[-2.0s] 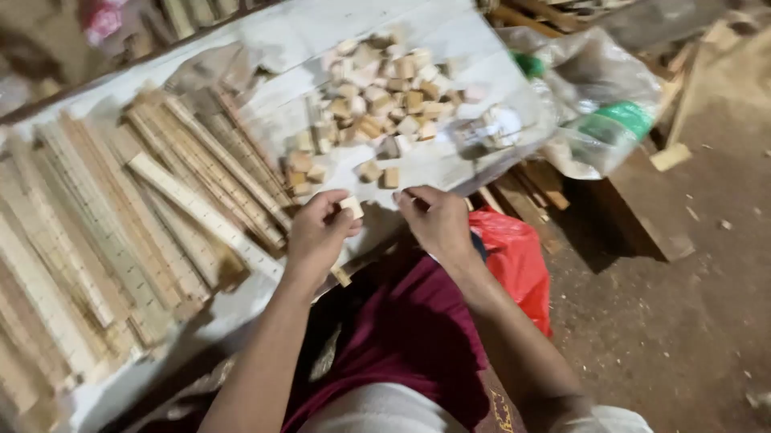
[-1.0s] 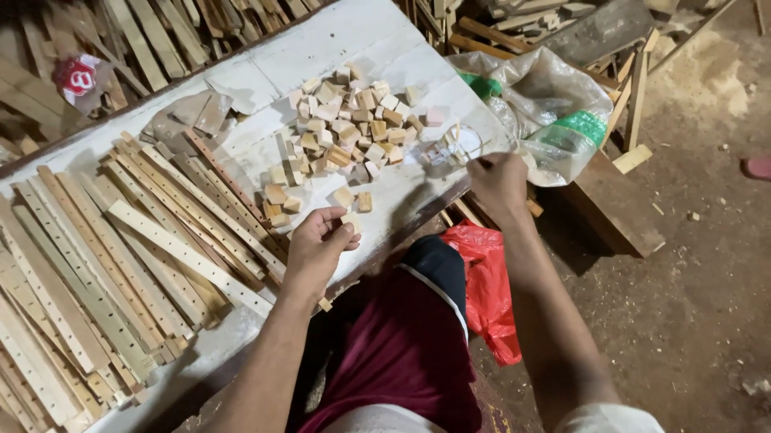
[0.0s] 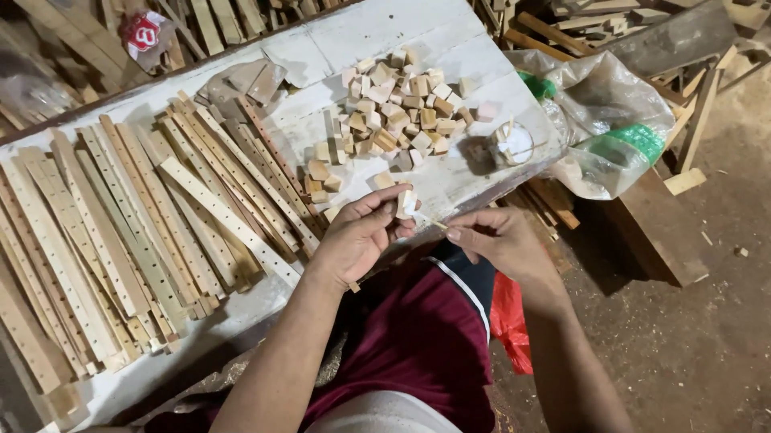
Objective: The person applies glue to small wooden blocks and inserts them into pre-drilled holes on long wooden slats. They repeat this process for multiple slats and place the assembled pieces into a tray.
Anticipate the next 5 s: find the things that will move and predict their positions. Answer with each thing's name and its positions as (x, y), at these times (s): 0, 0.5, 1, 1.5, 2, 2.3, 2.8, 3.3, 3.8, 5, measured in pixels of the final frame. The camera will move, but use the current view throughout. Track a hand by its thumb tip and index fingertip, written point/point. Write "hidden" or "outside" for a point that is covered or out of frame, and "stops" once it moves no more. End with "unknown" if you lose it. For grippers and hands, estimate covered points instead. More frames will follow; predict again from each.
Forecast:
small wooden block: (407, 204) (406, 206) (363, 224) (372, 244) (400, 231) stops
small wooden block: (381, 220) (381, 220) (381, 220) (381, 220) (403, 209) (405, 220) (400, 226) (399, 219) (403, 208) (335, 269)
thin glue applicator stick: (431, 220) (430, 216) (438, 218) (438, 223) (449, 218) (427, 229) (424, 234) (500, 176) (486, 167) (485, 180)
pale wooden slat with drilled holes: (230, 223) (230, 223) (230, 223) (230, 223) (230, 223) (230, 223) (230, 223) (230, 223) (230, 223) (324, 298)
left hand: (394, 206)/(407, 187) (390, 209)/(404, 189) (362, 234)/(358, 215) (359, 252)/(361, 250) (406, 230)/(405, 203) (400, 242)/(400, 209) (397, 250)/(395, 212) (397, 242)/(396, 206) (411, 224)/(400, 192) (327, 290)/(323, 251)
right hand: (448, 234)/(444, 230) (455, 232)/(450, 224) (457, 232)/(453, 231) (457, 236)/(449, 236) (464, 234)/(457, 235) (447, 240)/(441, 241) (449, 250)/(444, 244) (497, 188)/(492, 189) (481, 179)/(479, 200) (355, 265)/(354, 280)

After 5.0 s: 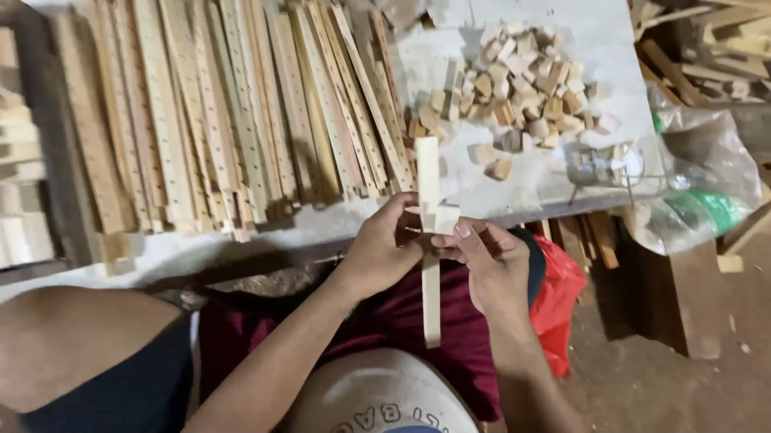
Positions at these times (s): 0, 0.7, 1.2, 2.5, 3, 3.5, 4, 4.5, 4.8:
small wooden block: (446, 219) (451, 244) (435, 241) (415, 228) (412, 230) (408, 229) (415, 226) (398, 228) (396, 229)
pale wooden slat with drilled holes: (430, 243) (438, 256) (427, 255) (411, 254) (410, 254) (413, 252) (414, 253) (404, 255) (403, 254)
left hand: (428, 236)/(433, 197) (459, 261)/(445, 231) (442, 253)/(431, 233) (428, 239)/(419, 219) (426, 242)/(417, 211) (423, 240)/(417, 217) (424, 253)/(401, 201) (416, 239)/(413, 214) (412, 236)/(409, 216)
right hand: (464, 223)/(453, 237) (454, 255)/(454, 262) (433, 256)/(443, 251) (418, 240)/(419, 246) (415, 241)/(418, 241) (408, 242)/(413, 245) (408, 240)/(417, 234) (403, 244)/(410, 244) (398, 245)/(402, 249)

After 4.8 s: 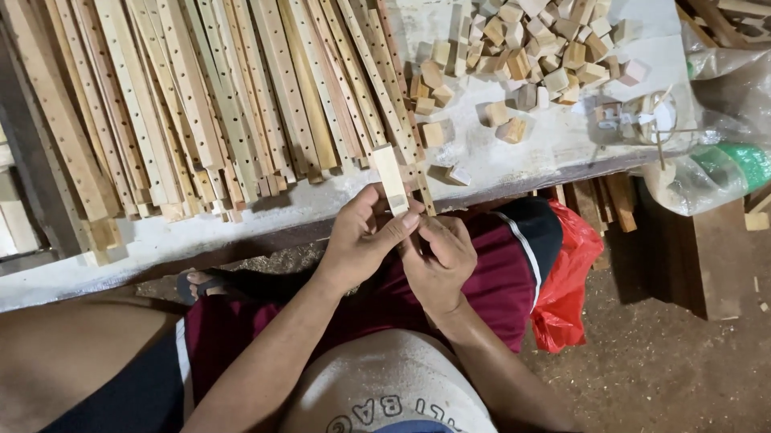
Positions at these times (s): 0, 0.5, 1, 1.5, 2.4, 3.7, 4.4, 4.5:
small wooden block: (458, 174) (458, 174) (458, 174) (458, 174) (531, 180) (424, 223) stops
small wooden block: (399, 204) (400, 205) (397, 205) (423, 231) (470, 280) hidden hidden hidden
pale wooden slat with drilled holes: (407, 233) (408, 235) (407, 236) (447, 234) (430, 217) (437, 242) stops
left hand: (416, 211)/(412, 189) (417, 213)/(414, 188) (416, 215)/(410, 189) (397, 200)/(350, 116) (443, 221)/(432, 205) (440, 232)/(427, 199) (436, 234)/(429, 205) (436, 234)/(429, 205)
right hand: (402, 221)/(406, 226) (405, 220)/(408, 223) (401, 220)/(406, 219) (449, 237)/(433, 214) (501, 196)/(521, 188) (440, 232)/(446, 222) (432, 234)/(438, 233) (432, 233)/(438, 232)

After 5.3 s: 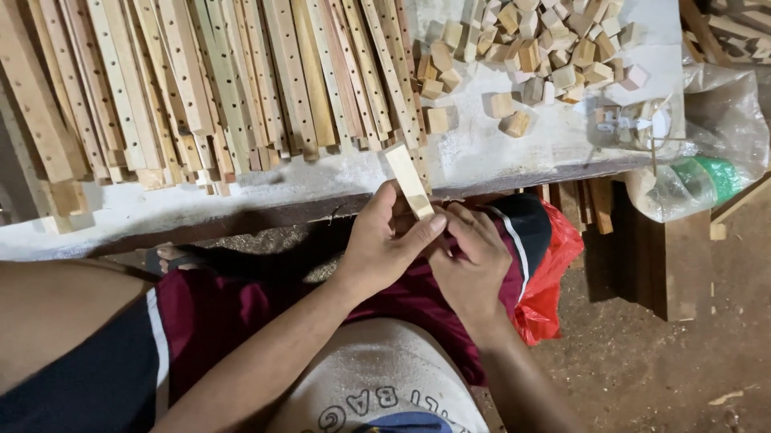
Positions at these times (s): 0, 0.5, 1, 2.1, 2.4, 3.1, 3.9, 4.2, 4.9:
small wooden block: (422, 207) (417, 209) (415, 209) (429, 164) (427, 124) (393, 81) (373, 78) (399, 113) (422, 147)
small wooden block: hidden hidden hidden hidden hidden hidden (454, 260) (442, 291) (463, 310)
pale wooden slat with drilled holes: (435, 232) (437, 238) (436, 238) (453, 205) (462, 175) (428, 147) (407, 150) (412, 193) (436, 224)
left hand: (441, 218)/(422, 182) (439, 221)/(428, 194) (438, 218)/(428, 194) (459, 182)/(443, 150) (472, 146)/(455, 104) (437, 101)/(419, 62) (405, 92)/(388, 54) (434, 129)/(412, 96) (359, 83)/(421, 117)
right hand: (432, 219)/(434, 215) (429, 217)/(431, 214) (427, 216)/(428, 214) (446, 172)/(444, 180) (445, 138)/(449, 146) (432, 94)/(419, 111) (382, 137)/(399, 93) (414, 141)/(403, 114) (430, 157)/(420, 179)

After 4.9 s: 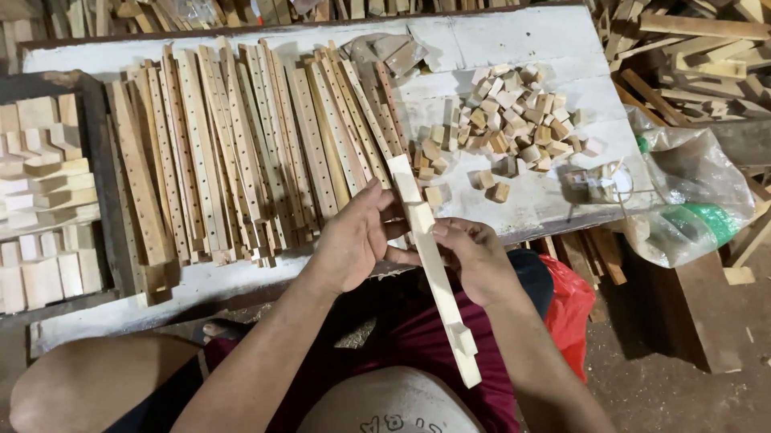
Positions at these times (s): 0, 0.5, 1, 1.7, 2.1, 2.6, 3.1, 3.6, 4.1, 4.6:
small wooden block: (420, 216) (424, 216) (428, 250) (432, 252) (432, 254) (405, 229) (392, 207) (384, 177) (94, 156) outside
small wooden block: (464, 340) (468, 337) (435, 361) (438, 360) (441, 361) (438, 335) (437, 331) (409, 308) (254, 242) hidden
pale wooden slat with drilled holes: (435, 272) (434, 271) (429, 288) (432, 292) (433, 294) (419, 275) (412, 263) (395, 237) (173, 206) outside
left hand: (369, 179)/(415, 195) (388, 193)/(420, 196) (443, 264)/(440, 240) (449, 265)/(441, 245) (445, 271)/(436, 253) (421, 239)/(415, 224) (365, 204)/(386, 195) (378, 239)/(377, 217) (160, 199)/(176, 214) outside
right hand: (425, 223)/(420, 240) (442, 221)/(431, 245) (431, 276)/(437, 241) (436, 268)/(433, 247) (438, 269)/(433, 247) (433, 279)/(440, 246) (418, 261)/(414, 266) (400, 232)/(400, 226) (209, 234)/(210, 211) outside

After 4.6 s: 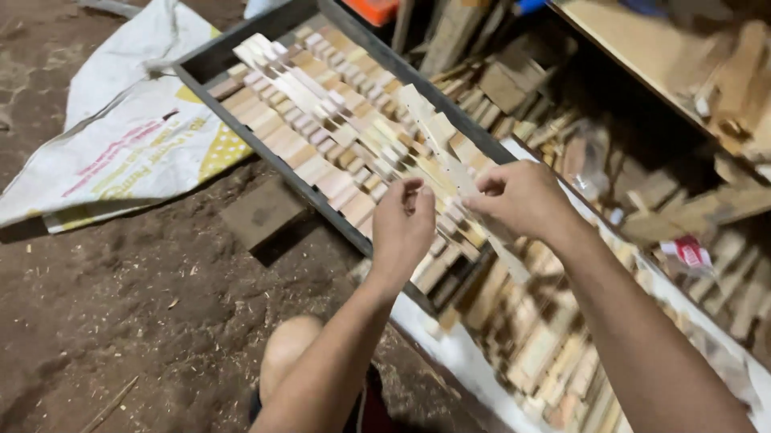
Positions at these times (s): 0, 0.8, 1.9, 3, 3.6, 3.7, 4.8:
small wooden block: (441, 127) (280, 25) (278, 38) (295, 52) (282, 39) stops
pale wooden slat with drilled holes: (464, 184) (310, 56) (305, 68) (325, 80) (312, 68) (312, 68) (303, 67)
left hand: (429, 187)/(424, 182) (409, 200)/(415, 203) (431, 212)/(430, 210) (441, 225)/(442, 218) (444, 229)/(443, 226) stops
right hand: (465, 206)/(475, 195) (323, 75)/(333, 76) (333, 76)/(332, 74) (347, 106)/(362, 100) (331, 90)/(342, 86) (329, 91)/(341, 86) (360, 70)/(377, 71)

